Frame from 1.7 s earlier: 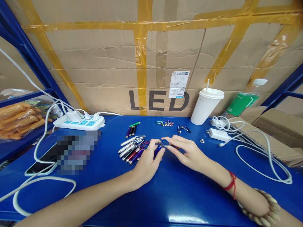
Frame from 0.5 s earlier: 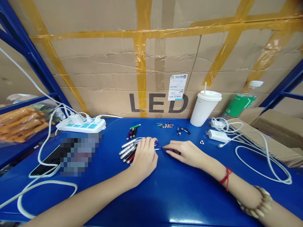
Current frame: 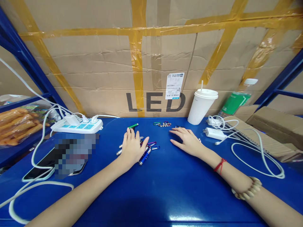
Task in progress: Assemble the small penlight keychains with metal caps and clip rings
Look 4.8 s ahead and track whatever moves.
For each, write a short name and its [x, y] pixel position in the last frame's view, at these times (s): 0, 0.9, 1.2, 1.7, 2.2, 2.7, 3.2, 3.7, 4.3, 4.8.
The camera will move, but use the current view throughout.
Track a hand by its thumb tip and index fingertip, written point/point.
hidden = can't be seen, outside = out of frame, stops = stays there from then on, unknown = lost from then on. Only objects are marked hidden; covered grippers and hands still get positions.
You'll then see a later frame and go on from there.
black penlight body: hidden hidden hidden hidden [158, 151] [159, 150] [157, 149] [157, 151] [159, 152] [165, 167]
small button battery: hidden hidden hidden hidden [168, 135] [165, 136] [160, 147] hidden hidden hidden
left hand: [147, 138]/[138, 131] [142, 134]/[138, 135] [136, 133]/[136, 134] [138, 132]/[139, 132] [163, 150]/[162, 149] [163, 151]/[160, 150] [161, 149]/[159, 150] [162, 151]/[160, 151] [164, 151]/[161, 150] [172, 170]/[170, 165]
right hand: [171, 139]/[169, 132] [166, 138]/[165, 127] [166, 138]/[165, 128] [171, 135]/[167, 132] [169, 136]/[168, 136] [167, 138]/[164, 137] [163, 148]/[162, 149] [161, 150]/[160, 151] [168, 137]/[168, 138] [165, 138]/[164, 127]

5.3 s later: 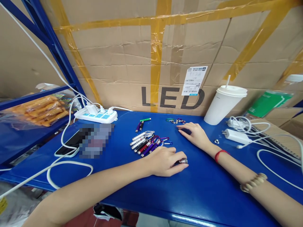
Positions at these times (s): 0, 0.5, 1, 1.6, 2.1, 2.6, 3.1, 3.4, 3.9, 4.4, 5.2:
black penlight body: [181, 162] [177, 154] [174, 148] [170, 142] [171, 144] [171, 145] [172, 148] [172, 149] [172, 148] [172, 148] [170, 145]
small button battery: [178, 129] [181, 132] [178, 133] [174, 138] [175, 141] hidden hidden hidden hidden hidden hidden
small button battery: hidden hidden hidden hidden hidden hidden hidden hidden [178, 127] [179, 132] [175, 141]
left hand: [187, 166]/[184, 161] [184, 156]/[180, 153] [181, 149]/[176, 148] [173, 142]/[172, 144] [175, 144]/[174, 145] [176, 144]/[173, 146] [178, 146]/[177, 148] [178, 147]/[176, 148] [178, 146]/[177, 148] [179, 147]/[177, 148] [177, 144]/[173, 146]
right hand: [180, 130]/[177, 128] [180, 131]/[183, 132] [180, 133]/[178, 133] [175, 138]/[174, 139] [175, 141]/[178, 145] [176, 136]/[177, 140] [180, 133]/[178, 122] [177, 134]/[175, 124] [181, 132]/[177, 127] [180, 133]/[180, 133] [176, 142]/[176, 144]

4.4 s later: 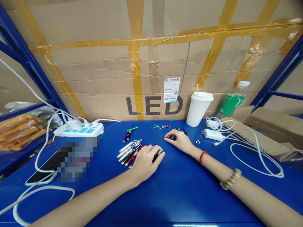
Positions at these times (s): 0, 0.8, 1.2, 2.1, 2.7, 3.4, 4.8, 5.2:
metal cap with clip ring: [178, 131] [178, 131] [178, 131] [176, 132] [167, 141] [168, 141] [165, 141] [164, 141]
small button battery: [165, 138] [159, 147] [159, 146] hidden hidden hidden hidden hidden
right hand: [165, 138]/[165, 138] [159, 149]/[160, 150] [159, 146]/[163, 153] [177, 134]/[173, 134] [162, 143]/[165, 143] [163, 142]/[168, 143] [163, 142]/[163, 142] [163, 142]/[162, 141]

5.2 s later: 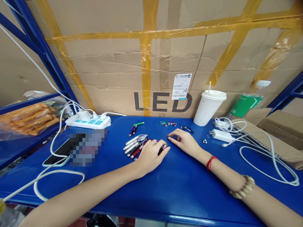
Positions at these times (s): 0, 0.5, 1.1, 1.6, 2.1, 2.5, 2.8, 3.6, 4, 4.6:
black penlight body: [162, 149] [162, 148] [163, 144] [163, 144] [160, 145] [161, 142] [162, 142] [163, 143] [166, 147] [165, 147]
metal cap with clip ring: [170, 137] [169, 137] [167, 141] [167, 141] [166, 141] [166, 140] [166, 139] [168, 140] [169, 146] [169, 146]
left hand: [168, 147]/[166, 148] [168, 147]/[166, 148] [166, 145]/[163, 152] [165, 144]/[167, 144] [163, 144]/[168, 144] [165, 143]/[167, 141] [164, 142]/[167, 140] [166, 143]/[168, 142] [167, 148]/[170, 149] [167, 148]/[170, 146]
right hand: [170, 138]/[168, 138] [168, 137]/[167, 136] [167, 140]/[165, 141] [167, 143]/[166, 146] [165, 146]/[161, 145] [169, 139]/[165, 140] [167, 141]/[166, 138] [169, 143]/[168, 142] [170, 146]/[170, 148] [167, 149]/[175, 150]

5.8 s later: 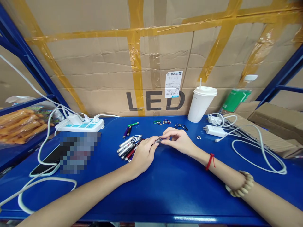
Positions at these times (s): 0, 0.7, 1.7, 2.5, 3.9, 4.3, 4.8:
black penlight body: [158, 141] [158, 148] [157, 144] [157, 142] [158, 146] [158, 145] [156, 142]
metal cap with clip ring: [161, 139] [162, 147] [161, 143] [161, 139] [161, 145] [160, 143] [160, 140]
left hand: [158, 142]/[162, 142] [160, 148]/[161, 150] [159, 145]/[159, 145] [158, 142]/[162, 141] [159, 147]/[160, 148] [160, 145]/[164, 143] [158, 142]/[162, 141]
right hand: [161, 142]/[160, 139] [161, 150]/[166, 150] [161, 145]/[165, 147] [160, 142]/[162, 139] [160, 147]/[168, 148] [159, 145]/[169, 146] [161, 143]/[162, 142]

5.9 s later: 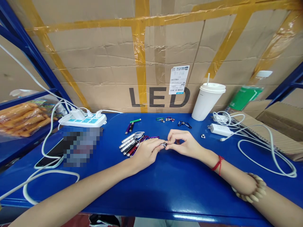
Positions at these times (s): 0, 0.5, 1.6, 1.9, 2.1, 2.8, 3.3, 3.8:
black penlight body: [162, 145] [162, 143] [160, 140] [160, 139] [161, 140] [161, 145] [160, 142] [160, 140]
metal cap with clip ring: [165, 144] [165, 143] [164, 138] [163, 137] [164, 140] [165, 145] [164, 141] [163, 139]
left hand: [163, 145]/[169, 145] [162, 144]/[166, 142] [162, 140]/[165, 137] [160, 139]/[165, 136] [161, 140]/[166, 138] [162, 146]/[161, 149] [162, 143]/[167, 140] [161, 141]/[165, 138]
right hand: [165, 148]/[171, 149] [164, 146]/[172, 147] [164, 141]/[165, 138] [165, 140]/[161, 135] [166, 142]/[164, 142] [164, 149]/[170, 149] [163, 144]/[169, 145] [165, 142]/[165, 141]

